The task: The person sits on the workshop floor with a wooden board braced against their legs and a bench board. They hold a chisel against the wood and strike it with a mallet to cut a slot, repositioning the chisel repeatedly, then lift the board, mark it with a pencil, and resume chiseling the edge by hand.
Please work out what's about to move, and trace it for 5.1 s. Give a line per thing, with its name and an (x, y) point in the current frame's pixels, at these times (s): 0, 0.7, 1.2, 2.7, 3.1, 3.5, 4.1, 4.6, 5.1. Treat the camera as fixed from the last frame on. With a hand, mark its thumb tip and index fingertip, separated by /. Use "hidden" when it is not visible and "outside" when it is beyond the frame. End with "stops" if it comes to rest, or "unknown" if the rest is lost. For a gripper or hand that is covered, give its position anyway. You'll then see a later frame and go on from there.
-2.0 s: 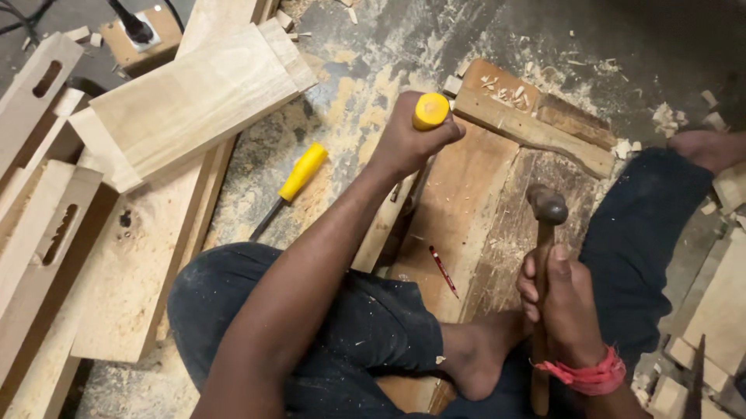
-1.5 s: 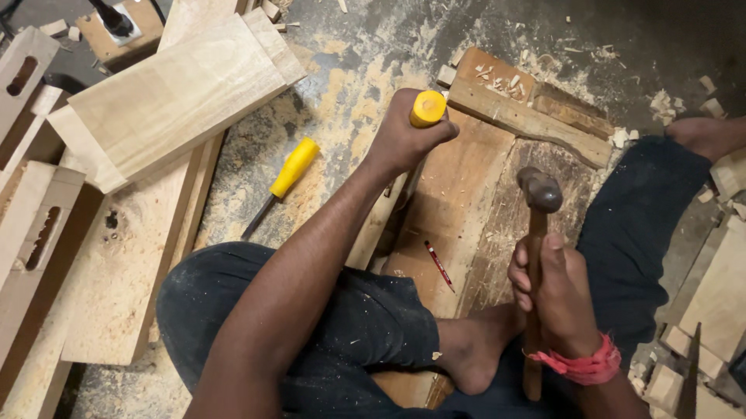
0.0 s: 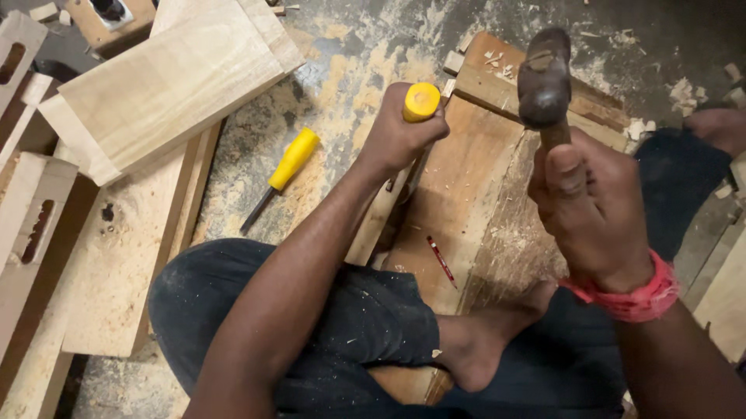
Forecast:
ball-peen hammer with wooden handle: (556, 134) (574, 106) (481, 132) (499, 296) (485, 289) (486, 289) (490, 289) (507, 270) (447, 154)
wide chisel with yellow handle: (420, 105) (407, 113) (423, 140) (416, 28) (354, 78) (384, 94) (381, 106) (388, 113) (390, 138)
left hand: (448, 125)/(437, 127) (435, 135)/(427, 140) (444, 162)/(434, 155) (439, 58)/(423, 38) (383, 80)/(384, 61) (427, 109)/(407, 86) (421, 118)/(398, 125) (422, 129)/(404, 135) (416, 151)/(407, 147)
right hand: (571, 158)/(550, 194) (585, 148)/(564, 183) (468, 156)/(494, 167) (487, 271)/(486, 274) (474, 267)/(490, 263) (476, 267)/(491, 261) (480, 267)/(495, 263) (494, 249)/(489, 244) (446, 196)/(463, 126)

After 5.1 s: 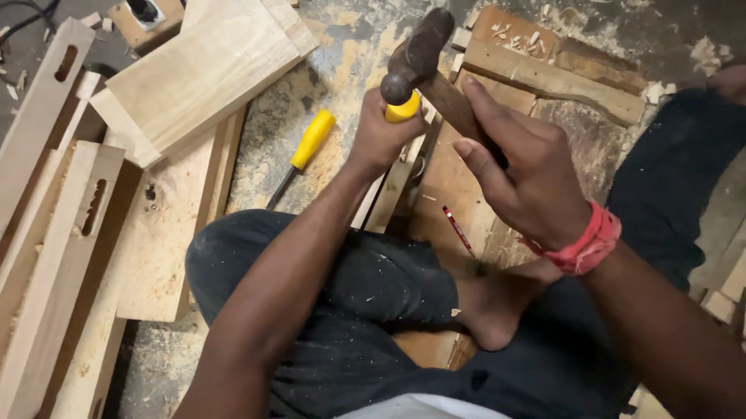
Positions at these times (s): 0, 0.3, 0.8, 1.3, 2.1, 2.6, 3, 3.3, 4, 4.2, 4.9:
ball-peen hammer with wooden handle: (452, 102) (460, 85) (425, 118) (555, 83) (541, 239) (529, 255) (523, 254) (523, 253) (537, 154) (459, 131) (474, 127)
wide chisel with yellow handle: (402, 109) (398, 104) (401, 128) (405, 132) (427, 41) (458, 93) (457, 103) (455, 102) (440, 115) (433, 123) (422, 118)
left hand: (428, 121)/(419, 117) (423, 118)/(416, 116) (428, 144)/(424, 119) (420, 161)/(416, 144) (438, 65)/(438, 36) (470, 121)/(465, 107) (464, 132)/(459, 120) (462, 133)/(456, 122) (448, 141)/(441, 126) (437, 144)/(435, 131) (429, 152)/(429, 135)
right hand: (454, 145)/(466, 72) (470, 139)/(488, 74) (449, 161)/(444, 104) (486, 143)/(489, 90) (527, 254)/(538, 215) (519, 267)/(526, 230) (512, 265)/(520, 227) (512, 263)/(520, 225) (514, 192)/(542, 138) (467, 162)/(492, 106) (457, 166)/(476, 105)

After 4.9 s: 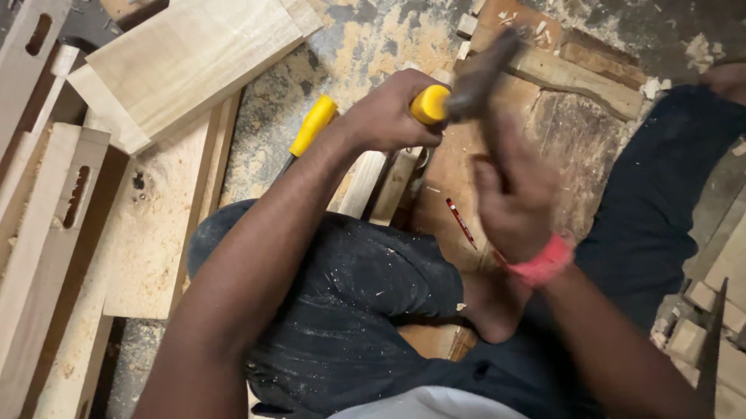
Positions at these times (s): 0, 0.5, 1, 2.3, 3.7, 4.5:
ball-peen hammer with wooden handle: (490, 116) (454, 134) (459, 118) (512, 201) (511, 169) (457, 70)
wide chisel with yellow handle: (429, 106) (431, 125) (416, 118) (445, 71) (432, 28) (418, 59)
left hand: (436, 142)/(435, 124) (424, 147)/(428, 128) (411, 146)/(415, 130) (437, 101)/(422, 97) (431, 69)/(420, 63) (427, 84)/(421, 72)
right hand: (469, 157)/(494, 93) (459, 166)/(477, 108) (467, 155)/(483, 99) (524, 215)/(524, 174) (521, 188)/(526, 143) (465, 105)/(477, 47)

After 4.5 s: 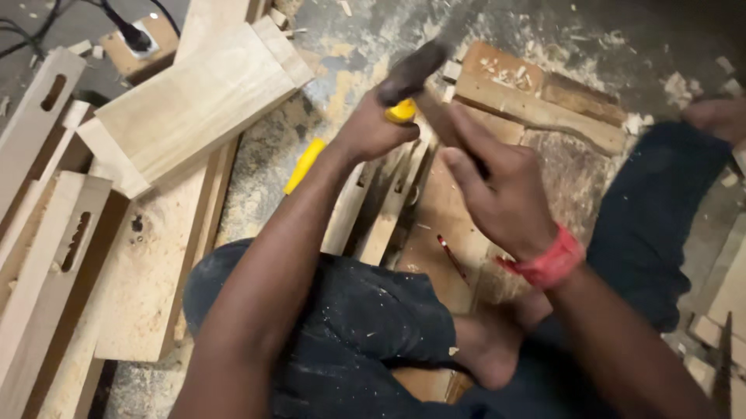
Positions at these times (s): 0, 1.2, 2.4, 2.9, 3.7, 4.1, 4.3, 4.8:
ball-peen hammer with wooden handle: (441, 116) (527, 275) (533, 239) (479, 185) (494, 231) stops
wide chisel with yellow handle: (400, 112) (548, 207) stops
narrow chisel with yellow handle: (303, 168) (305, 110) (387, 152) (391, 162) (344, 213) (409, 236) (381, 236) (368, 174)
left hand: (415, 128)/(410, 117) (328, 150)/(321, 134) (397, 177)/(394, 164) (406, 188)/(401, 164) (359, 241)/(348, 192) (422, 284)/(408, 229) (406, 265)/(381, 248) (425, 198)/(379, 192)
right hand: (444, 152)/(452, 101) (542, 203)/(539, 199) (517, 225)/(519, 210) (467, 201)/(476, 168) (355, 211)/(338, 212) (422, 230)/(404, 224) (389, 227)/(380, 224) (368, 208)/(354, 211)

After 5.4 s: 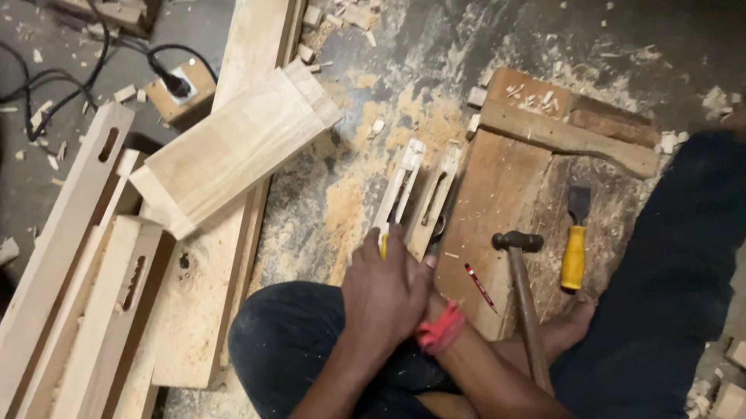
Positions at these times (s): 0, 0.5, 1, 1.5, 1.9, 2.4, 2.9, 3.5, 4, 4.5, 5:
ball-peen hammer with wooden handle: (525, 297) (525, 297) (525, 297) (525, 297) (525, 297) (525, 297) (525, 297) (525, 297) (589, 307) (638, 153) (543, 140)
narrow chisel with yellow handle: (386, 241) (395, 216) (425, 226) (391, 221) (493, 256) (444, 122) (467, 180) (464, 114) (458, 108) (469, 120) (461, 116)
left hand: (425, 258)/(393, 225) (420, 232)/(382, 210) (367, 194)/(392, 222) (373, 189)/(386, 223) (469, 297)/(482, 245) (488, 131)/(470, 124) (497, 179)/(477, 173) (476, 127)/(466, 135) (490, 118)/(473, 126) (480, 130)/(468, 139) (476, 130)/(464, 140)
right hand: (392, 244)/(377, 246) (392, 228)/(376, 233) (412, 220)/(402, 233) (392, 211)/(382, 228) (503, 249)/(481, 250) (563, 276)/(529, 273) (525, 235)/(506, 225) (542, 271)/(532, 268) (497, 282)/(507, 268) (600, 118)/(596, 130) (523, 117)/(526, 104)

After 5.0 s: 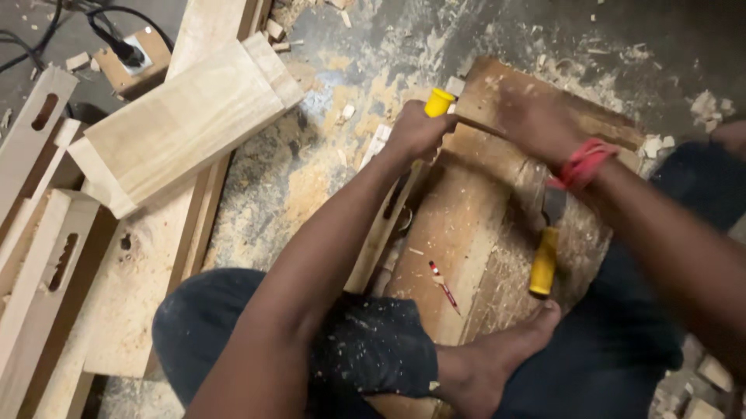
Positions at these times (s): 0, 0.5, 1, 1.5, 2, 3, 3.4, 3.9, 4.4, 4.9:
ball-peen hammer with wooden handle: (495, 126) (562, 234) (514, 292) (508, 308) outside (497, 306) (491, 300) (489, 300) (489, 290) (487, 290)
narrow chisel with yellow handle: (437, 106) (446, 128) (468, 94) (378, 160) (396, 180) (374, 266) (432, 100) (453, 110) (452, 119) (425, 82)
left hand: (452, 122)/(440, 132) (459, 135)/(443, 132) (488, 113)/(459, 100) (415, 171)/(400, 176) (418, 198)/(409, 193) (379, 279)/(388, 266) (458, 121)/(445, 105) (472, 114)/(454, 115) (470, 133)/(447, 135) (458, 105)/(439, 92)
right hand: (501, 110)/(505, 97) (529, 216)/(532, 208) (493, 300)/(493, 289) (483, 292)/(486, 282) (487, 224)/(510, 198) (478, 296)/(483, 297) (472, 302)/(479, 297) (473, 306)/(478, 297) (474, 306)/(478, 299) (470, 301)/(473, 293)

